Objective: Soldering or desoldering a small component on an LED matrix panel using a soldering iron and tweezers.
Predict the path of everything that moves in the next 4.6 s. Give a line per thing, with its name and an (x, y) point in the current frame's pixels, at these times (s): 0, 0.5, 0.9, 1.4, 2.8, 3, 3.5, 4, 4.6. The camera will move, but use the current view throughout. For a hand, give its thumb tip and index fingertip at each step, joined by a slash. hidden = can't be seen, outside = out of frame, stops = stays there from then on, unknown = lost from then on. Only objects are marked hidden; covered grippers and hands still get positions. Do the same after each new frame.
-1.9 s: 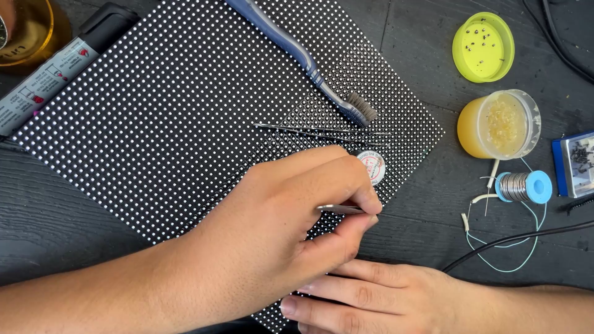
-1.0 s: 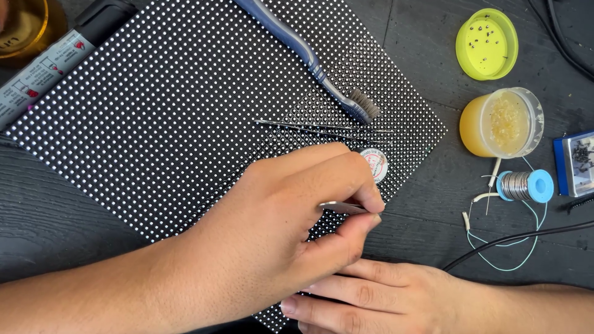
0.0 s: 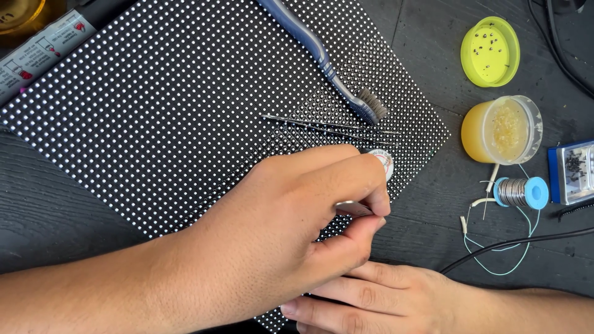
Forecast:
silver curved tweezers: (355, 210) (356, 210) (355, 209) (357, 210) (359, 210) (359, 210) (361, 208) (322, 172) (304, 134)
left hand: (369, 215)/(375, 218) (371, 216)/(377, 219) (376, 216)/(377, 216) (401, 226)/(387, 219) (399, 226)/(380, 221) (399, 229)/(382, 219) (399, 228)/(382, 219) (415, 195)/(419, 189) (421, 196)/(441, 150)
right hand: (309, 319)/(291, 305) (308, 321)/(292, 306) (309, 316)/(295, 305) (312, 323)/(295, 306) (309, 322)/(293, 307) (309, 322)/(293, 307) (310, 322)/(295, 310) outside/(321, 333) (418, 325)/(444, 292)

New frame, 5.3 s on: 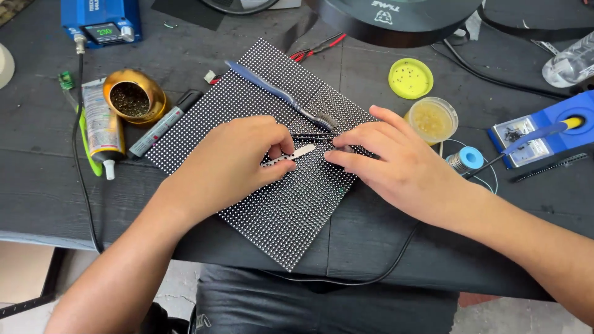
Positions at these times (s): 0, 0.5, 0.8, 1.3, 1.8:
small black wire spool with white label: (342, 163) (348, 171) (349, 175) (357, 192) hidden
left hand: (292, 170)/(284, 160) (332, 204)/(337, 150) (345, 199)/(352, 183) (293, 183)/(294, 185) unknown
right hand: (349, 159)/(331, 158) (345, 190)/(343, 166) (351, 203)/(356, 185) (402, 222)/(403, 200) (401, 190)/(387, 168)

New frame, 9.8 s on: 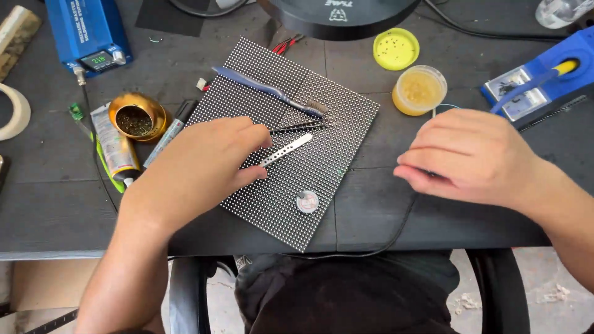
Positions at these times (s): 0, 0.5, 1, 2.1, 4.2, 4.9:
silver curved tweezers: (276, 156) (276, 155) (288, 160) (281, 162) stops
blue and yellow soldering iron: (541, 80) (541, 80) (541, 80) (530, 82) (101, 260) (184, 249)
blue spool of solder wire: (456, 121) (456, 121) (456, 121) (456, 121) (486, 118) (350, 191)
left hand: (262, 175)/(258, 152) (259, 158)/(266, 150) (272, 166)/(278, 163) (261, 121)/(249, 123) (101, 260)/(113, 277) (179, 258)/(190, 243)
right hand: (394, 166)/(409, 161) (372, 178)/(378, 168) (368, 187)/(374, 179) (554, 114)/(535, 90) (479, 133)/(491, 115) (334, 204)/(328, 200)

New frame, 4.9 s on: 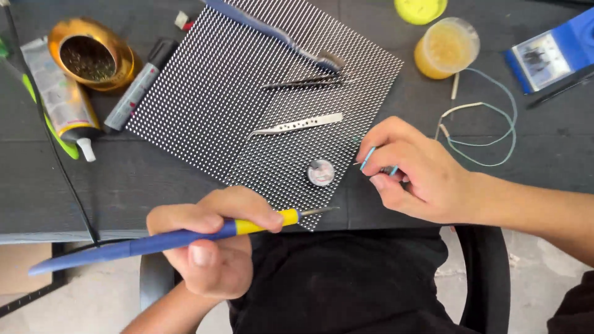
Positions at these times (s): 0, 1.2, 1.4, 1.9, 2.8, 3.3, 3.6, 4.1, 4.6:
blue and yellow soldering iron: (200, 234) (248, 199) (259, 212) (276, 228) (310, 194) (315, 202) (318, 200) (303, 202) (217, 168)
blue spool of solder wire: (380, 163) (392, 211) (391, 211) (389, 210) (365, 190) (377, 197) (385, 201) (398, 209) (391, 216)
left hand: (201, 247)/(212, 225) (237, 236)/(235, 220) (252, 253)/(251, 236) (256, 269)/(274, 239) (307, 242)/(307, 215) (325, 240)/(323, 214) (329, 239)/(322, 215) (315, 249)/(310, 220) (216, 191)/(219, 172)
right hand: (377, 177)/(369, 172) (355, 207)/(356, 191) (367, 195)/(362, 190) (358, 195)/(367, 189) (353, 180)/(338, 183) (354, 203)/(340, 189) (354, 208)/(342, 194) (358, 220)/(370, 197) (363, 213)/(364, 205)

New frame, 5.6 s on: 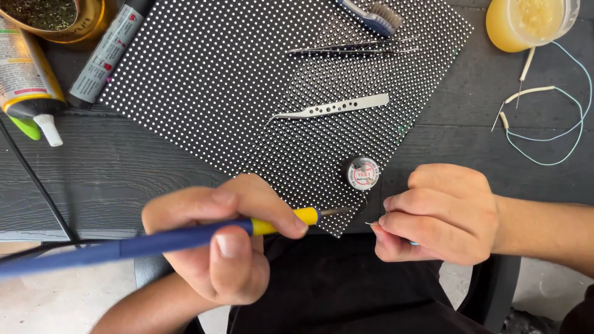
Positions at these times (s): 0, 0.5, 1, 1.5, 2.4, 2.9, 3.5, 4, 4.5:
blue and yellow soldering iron: (204, 236) (201, 248) (201, 260) stops
left hand: (228, 234)/(219, 205) (230, 248)/(226, 224) (238, 256)/(233, 233) (236, 257)/(231, 236) (235, 257)/(230, 235) (238, 259)/(234, 233) stops
right hand: (376, 227)/(387, 217) (369, 222)/(379, 212) stops

